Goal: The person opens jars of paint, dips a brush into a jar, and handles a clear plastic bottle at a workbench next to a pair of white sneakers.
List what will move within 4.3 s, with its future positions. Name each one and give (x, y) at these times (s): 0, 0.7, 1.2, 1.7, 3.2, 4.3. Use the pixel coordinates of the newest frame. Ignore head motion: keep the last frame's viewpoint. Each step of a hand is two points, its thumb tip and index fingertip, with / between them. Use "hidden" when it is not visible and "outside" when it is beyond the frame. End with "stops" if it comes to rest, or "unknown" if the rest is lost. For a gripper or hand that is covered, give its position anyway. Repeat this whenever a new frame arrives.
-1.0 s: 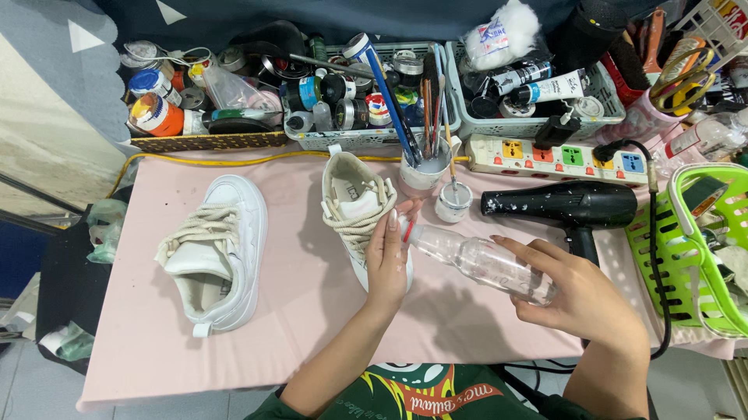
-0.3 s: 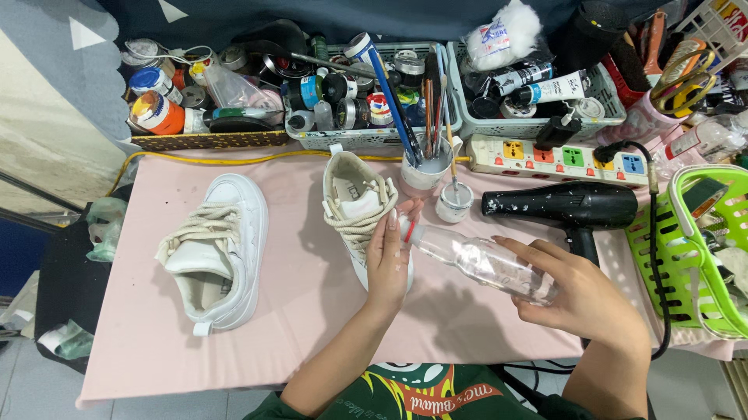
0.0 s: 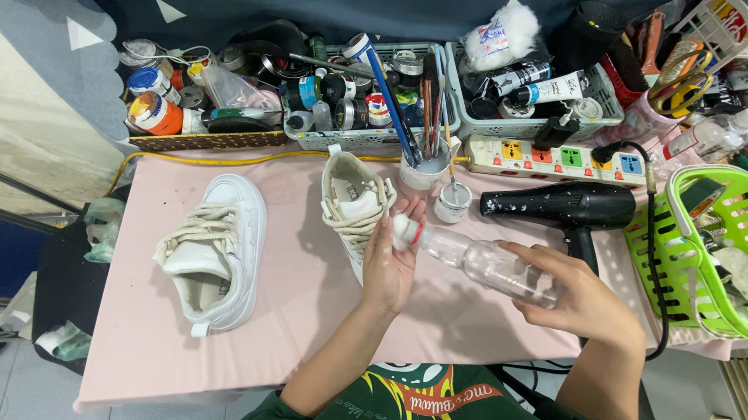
clear plastic bottle: (486, 264) (498, 264) (501, 252) (454, 242) (463, 251) (457, 240)
small white cotton wad: (400, 233) (403, 232) (405, 228) (421, 226) hidden hidden
red bottle cap: hidden hidden hidden hidden (480, 232) (469, 221)
left hand: (383, 218)/(405, 202) (394, 219)/(407, 200) (396, 219)/(416, 208) (432, 230)/(443, 223) (470, 272)/(475, 263) (464, 268)/(472, 259)
right hand: (522, 307)/(502, 244) (521, 312)/(513, 256) (511, 304)/(513, 250) (443, 277)/(455, 235) (490, 247)/(475, 230) (497, 247)/(486, 209)

